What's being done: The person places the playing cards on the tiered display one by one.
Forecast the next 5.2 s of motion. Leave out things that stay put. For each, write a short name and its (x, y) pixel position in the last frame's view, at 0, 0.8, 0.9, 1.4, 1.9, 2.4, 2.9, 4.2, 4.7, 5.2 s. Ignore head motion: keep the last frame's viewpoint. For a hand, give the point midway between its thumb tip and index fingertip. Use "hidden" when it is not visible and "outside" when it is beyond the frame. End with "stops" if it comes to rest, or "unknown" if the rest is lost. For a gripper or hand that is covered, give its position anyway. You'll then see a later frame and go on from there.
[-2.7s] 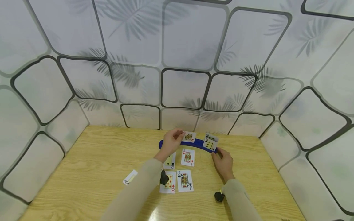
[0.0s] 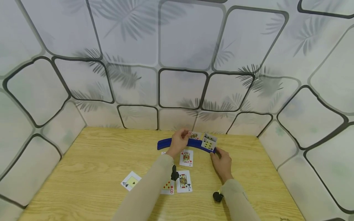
two of spades playing card: (163, 153) (163, 153) (163, 153) (163, 153) (163, 153) (163, 153) (161, 162) (161, 159) (163, 156) (163, 153)
left hand: (191, 133) (187, 132) (186, 134) (174, 144) (164, 154) (162, 157) (161, 158) (156, 153) (157, 150) (160, 148)

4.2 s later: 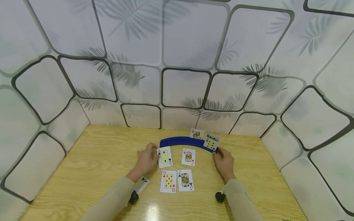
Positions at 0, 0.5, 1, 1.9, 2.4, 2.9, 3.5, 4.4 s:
two of spades playing card: (164, 157) (165, 153) (167, 150) (177, 144) (184, 143) (190, 141) (193, 140) (196, 140)
left hand: (158, 152) (160, 148) (162, 147) (173, 141) (180, 139) (186, 138) (188, 137) (192, 137)

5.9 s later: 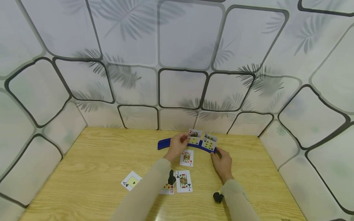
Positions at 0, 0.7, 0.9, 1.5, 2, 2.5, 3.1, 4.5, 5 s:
jack of diamonds playing card: (186, 158) (186, 158) (186, 158) (186, 158) (186, 158) (186, 160) (186, 160) (186, 154) (184, 148)
left hand: (189, 138) (187, 138) (186, 140) (184, 151) (183, 155) (182, 157) (182, 157) (182, 150) (180, 145)

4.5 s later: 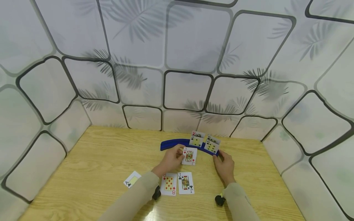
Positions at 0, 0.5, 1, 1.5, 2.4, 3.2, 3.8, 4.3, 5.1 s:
jack of diamonds playing card: (189, 156) (187, 150) (183, 144) (181, 137) stops
left hand: (185, 151) (183, 146) (179, 141) (177, 135) stops

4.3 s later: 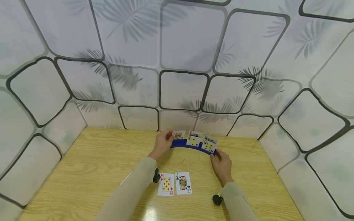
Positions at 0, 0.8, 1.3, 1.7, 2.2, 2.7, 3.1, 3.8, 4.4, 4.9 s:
left hand: (175, 134) (174, 135) (166, 141) (154, 149) (144, 161) (138, 175) (136, 178) stops

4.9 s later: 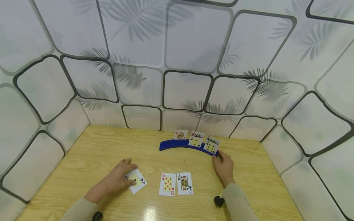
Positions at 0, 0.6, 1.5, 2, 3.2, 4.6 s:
black ace playing card: (135, 180) (135, 180) (135, 177) (138, 171) (153, 152) (173, 142)
left hand: (137, 175) (138, 175) (135, 169) (137, 162) (151, 148) (172, 139)

